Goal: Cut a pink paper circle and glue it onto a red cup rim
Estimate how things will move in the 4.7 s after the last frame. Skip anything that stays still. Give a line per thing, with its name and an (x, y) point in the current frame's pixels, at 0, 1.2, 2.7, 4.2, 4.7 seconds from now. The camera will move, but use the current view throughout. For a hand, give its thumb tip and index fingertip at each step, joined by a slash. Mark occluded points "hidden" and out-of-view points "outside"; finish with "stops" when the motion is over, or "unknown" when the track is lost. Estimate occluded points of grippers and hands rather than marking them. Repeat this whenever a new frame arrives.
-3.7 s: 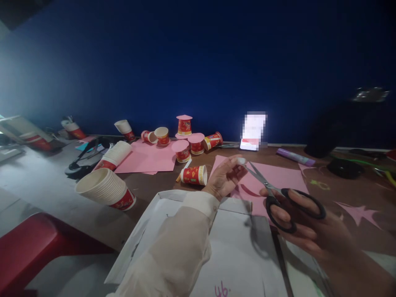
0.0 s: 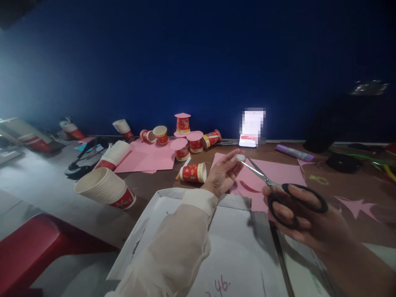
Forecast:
right hand: (286, 186)/(267, 194) (285, 182)/(268, 187) (278, 186)/(265, 190) (284, 189)/(266, 194) (276, 194)/(258, 196)

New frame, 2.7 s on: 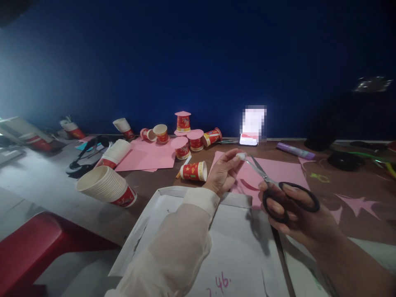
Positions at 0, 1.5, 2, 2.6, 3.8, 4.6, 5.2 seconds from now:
black-handled scissors: (276, 188) (278, 188) (272, 191) (268, 190) (267, 193) (279, 189) (276, 188)
left hand: (239, 157)/(235, 151) (237, 156)/(236, 150) (240, 157)/(240, 153) (244, 159)/(242, 156) stops
right hand: (280, 183)/(266, 188) (286, 186)/(267, 192) (277, 192)/(259, 194) (263, 189)/(257, 196) (261, 191)/(259, 201) (279, 184)/(271, 191) (276, 182)/(270, 193)

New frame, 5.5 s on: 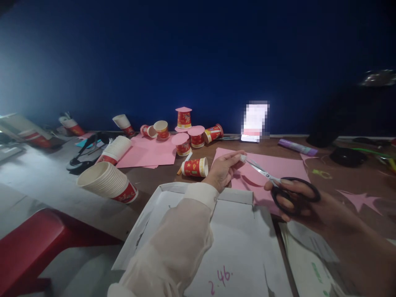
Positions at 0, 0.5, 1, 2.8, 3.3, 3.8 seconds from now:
black-handled scissors: (280, 185) (279, 185) (272, 187) (258, 185) (269, 181) (267, 182)
small white glue lump: (243, 158) (245, 159) (245, 159) (241, 155) (253, 148) (250, 148)
left hand: (240, 156)/(243, 151) (243, 156)/(245, 153) (244, 156)/(246, 153) (237, 151)/(236, 147) unknown
right hand: (281, 180)/(272, 189) (279, 180)/(270, 189) (271, 183)/(261, 191) (254, 186)/(246, 185) (263, 182)/(253, 178) (261, 182)/(252, 180)

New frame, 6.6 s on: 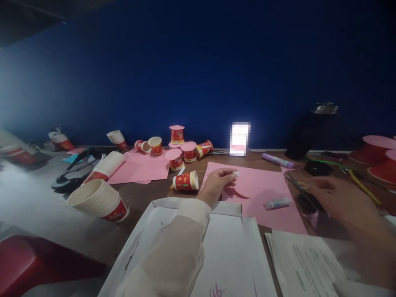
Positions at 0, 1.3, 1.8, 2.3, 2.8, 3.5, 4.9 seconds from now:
small white glue lump: (236, 174) (254, 185) (249, 197) (247, 201) (254, 199) hidden hidden
left hand: (239, 174)/(236, 171) (242, 183)/(241, 173) (233, 188)/(234, 188) (238, 184)/(238, 181) unknown

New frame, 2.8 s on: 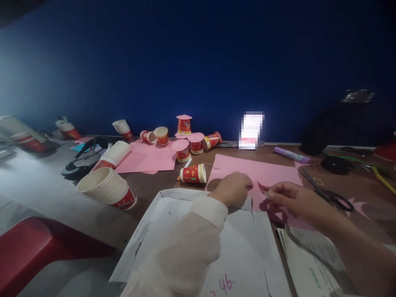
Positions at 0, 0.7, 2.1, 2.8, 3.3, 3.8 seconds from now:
small white glue lump: (269, 194) hidden hidden hidden hidden (260, 181)
right hand: (265, 191)/(269, 196) (259, 180)/(257, 180) (266, 187)/(261, 189) (261, 179)/(257, 178) (267, 188)/(261, 192) (263, 178)/(262, 180)

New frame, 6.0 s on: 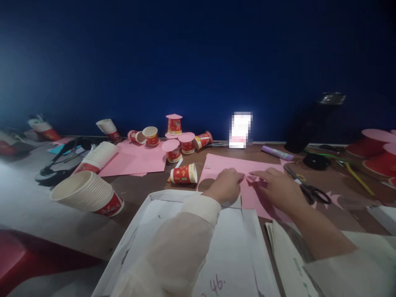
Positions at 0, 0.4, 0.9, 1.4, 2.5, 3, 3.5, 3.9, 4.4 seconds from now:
pink paper circle: (248, 178) (246, 172) (249, 165) (251, 166) stops
left hand: (239, 182)/(243, 184) (235, 163)/(226, 157) (245, 165)/(238, 172) (246, 168)/(241, 173) (248, 169)/(242, 173) stops
right hand: (257, 179)/(251, 175) (263, 171)/(260, 167) (259, 175)/(255, 166) (256, 171)/(259, 181) (252, 173)/(258, 184) (251, 174)/(255, 183) unknown

